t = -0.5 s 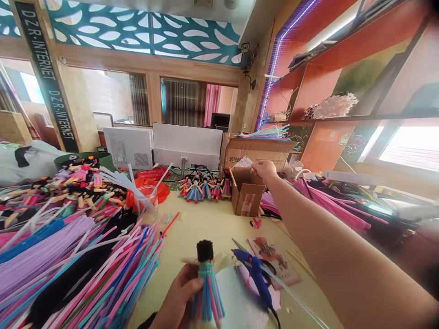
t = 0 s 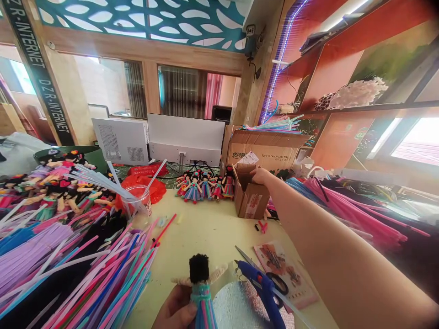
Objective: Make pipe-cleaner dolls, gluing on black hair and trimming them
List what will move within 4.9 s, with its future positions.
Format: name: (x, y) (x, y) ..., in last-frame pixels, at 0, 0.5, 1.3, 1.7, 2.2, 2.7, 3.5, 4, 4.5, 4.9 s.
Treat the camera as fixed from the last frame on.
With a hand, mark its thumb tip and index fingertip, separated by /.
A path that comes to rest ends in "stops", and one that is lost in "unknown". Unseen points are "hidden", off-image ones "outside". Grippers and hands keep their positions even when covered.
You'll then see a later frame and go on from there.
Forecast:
pipe-cleaner doll with black hair and striped skirt: (201, 310) (198, 307) (204, 321) outside outside outside (223, 328) outside (210, 318) outside
right hand: (248, 168)/(250, 166) (250, 160)/(252, 160) (227, 311)/(229, 311) (230, 307)/(234, 278) outside/(232, 313) (230, 323)/(241, 290) (234, 321)/(229, 289) (238, 321)/(231, 282) (236, 324)/(234, 280) outside/(222, 309)

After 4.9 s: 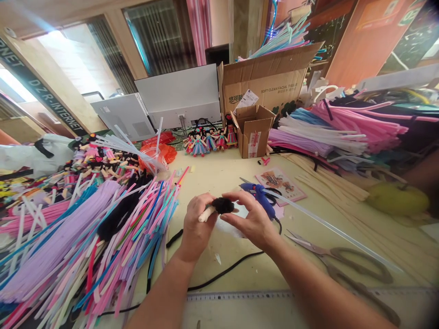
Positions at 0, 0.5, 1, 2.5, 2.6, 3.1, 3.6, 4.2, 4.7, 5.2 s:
pipe-cleaner doll with black hair and striped skirt: (217, 208) (217, 210) (207, 208) (212, 210) (212, 210) (214, 211) (215, 210) (216, 210) (212, 206) (210, 215)
left hand: (217, 210)/(216, 199) (215, 211)/(216, 201) (212, 208)/(211, 198) (208, 210)/(212, 203) (207, 211)/(213, 203) (210, 212)/(215, 205) (212, 212)/(216, 207) (213, 212)/(217, 208) (217, 210)/(213, 206) (220, 216)/(214, 210)
right hand: (220, 214)/(222, 198) (222, 214)/(220, 202) (221, 217)/(226, 196) (221, 209)/(222, 204) (221, 209)/(222, 203) (224, 205)/(224, 206) (225, 204)/(225, 205) (226, 204)/(226, 205) (236, 215)/(236, 217) (359, 277)/(338, 255)

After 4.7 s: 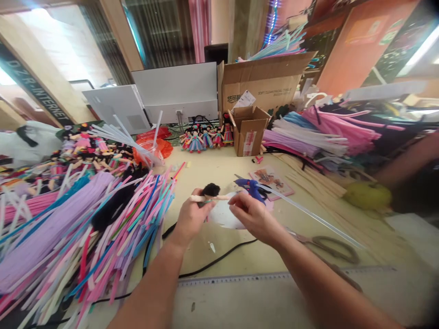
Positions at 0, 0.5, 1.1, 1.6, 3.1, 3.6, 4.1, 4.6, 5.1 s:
pipe-cleaner doll with black hair and striped skirt: (209, 198) (208, 207) (221, 246) (233, 264) (247, 268) (242, 261) (216, 253) (213, 254) (197, 257)
large grey-handled scissors: (319, 247) (316, 253) (320, 269) (322, 300) (297, 290) (295, 263) (270, 246) (277, 258) (277, 258)
left hand: (214, 203)/(210, 199) (217, 208)/(211, 202) (236, 244)/(231, 229) (258, 278)/(244, 250) (282, 286)/(269, 263) (267, 272)/(253, 252) (231, 252)/(224, 239) (228, 256)/(223, 234) (211, 255)/(207, 241)
right hand: (232, 207)/(231, 209) (335, 261)/(319, 244) (330, 284)/(310, 252) (315, 313)/(296, 272) (301, 298)/(284, 271) (295, 273)/(284, 248) (284, 259)/(279, 249) (258, 232)/(250, 231) (244, 228)/(244, 230)

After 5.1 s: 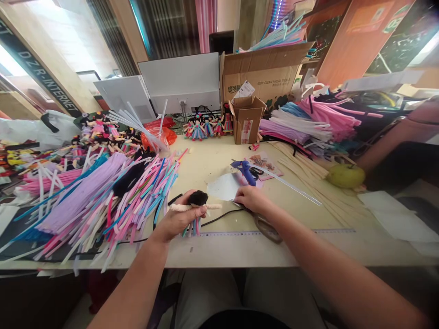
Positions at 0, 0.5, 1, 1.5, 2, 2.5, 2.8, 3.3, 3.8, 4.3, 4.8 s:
pipe-cleaner doll with black hair and striped skirt: (195, 209) (201, 195) (198, 188) (197, 189) (199, 186) (202, 184) (199, 184) (191, 185) (197, 188) (208, 187) (213, 179)
large grey-handled scissors: (259, 221) (259, 221) (259, 221) (259, 221) (259, 221) (259, 221) (259, 221) (263, 225) (289, 206) (302, 210) (302, 210)
left hand: (205, 208)/(203, 200) (211, 190)/(210, 184) (206, 181)/(204, 177) (206, 181)/(204, 177) (205, 176)/(206, 175) (210, 181)/(209, 172) (204, 177)/(207, 172) (195, 175)/(200, 171) (207, 184)/(205, 181) (215, 188)/(217, 183) (224, 175)/(221, 171)
right hand: (236, 200)/(236, 202) (241, 194)/(239, 198) (239, 199)/(237, 202) (230, 199)/(230, 200) (229, 118)/(227, 115) (246, 99)/(247, 99) (221, 97)/(221, 91) (223, 203)/(220, 199) (276, 206)/(272, 203) (208, 184)/(221, 187) (229, 161)/(232, 174)

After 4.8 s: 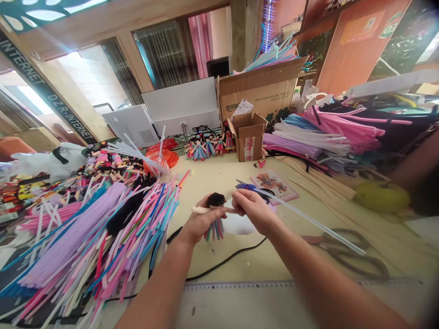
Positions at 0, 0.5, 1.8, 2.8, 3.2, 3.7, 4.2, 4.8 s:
pipe-cleaner doll with black hair and striped skirt: (215, 214) (213, 208) (208, 206) (217, 205) (211, 201) (211, 201) (213, 203) (217, 205)
left hand: (227, 207)/(224, 201) (214, 207)/(215, 190) (210, 200)/(211, 191) (214, 202)/(217, 199) (208, 198)/(207, 196) (207, 196)/(207, 197) (213, 199)/(213, 200) (217, 202)/(218, 203)
right hand: (231, 192)/(237, 206) (227, 198)/(234, 203) (231, 196)/(235, 208) (225, 201)/(225, 206) (231, 201)/(234, 211) (222, 202)/(219, 210) (217, 210)/(218, 213) (219, 205)/(220, 210)

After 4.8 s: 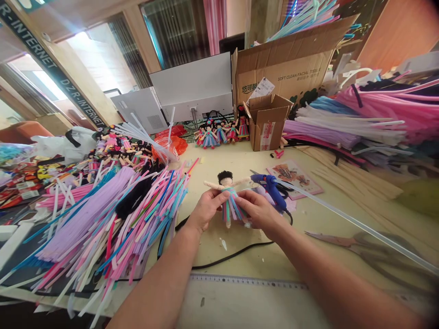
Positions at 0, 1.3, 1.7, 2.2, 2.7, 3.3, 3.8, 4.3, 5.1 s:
pipe-cleaner doll with black hair and striped skirt: (229, 196) (221, 183) (220, 183) (222, 184) (222, 183) (221, 182) (223, 182) (222, 182) (223, 189)
left hand: (230, 193)/(230, 194) (222, 180)/(219, 180) (219, 179)/(217, 180) (220, 180)/(217, 181) (221, 180)/(218, 182) (219, 180)/(215, 182) (220, 181)/(217, 181) (217, 180)/(217, 175) (222, 183)/(223, 185)
right hand: (232, 196)/(233, 202) (235, 201)/(237, 210) (240, 189)/(239, 199) (234, 198)/(236, 206) (239, 193)/(245, 205) (247, 186)/(248, 198) (241, 192)/(242, 200) (249, 185)/(249, 193) (238, 196)/(235, 197)

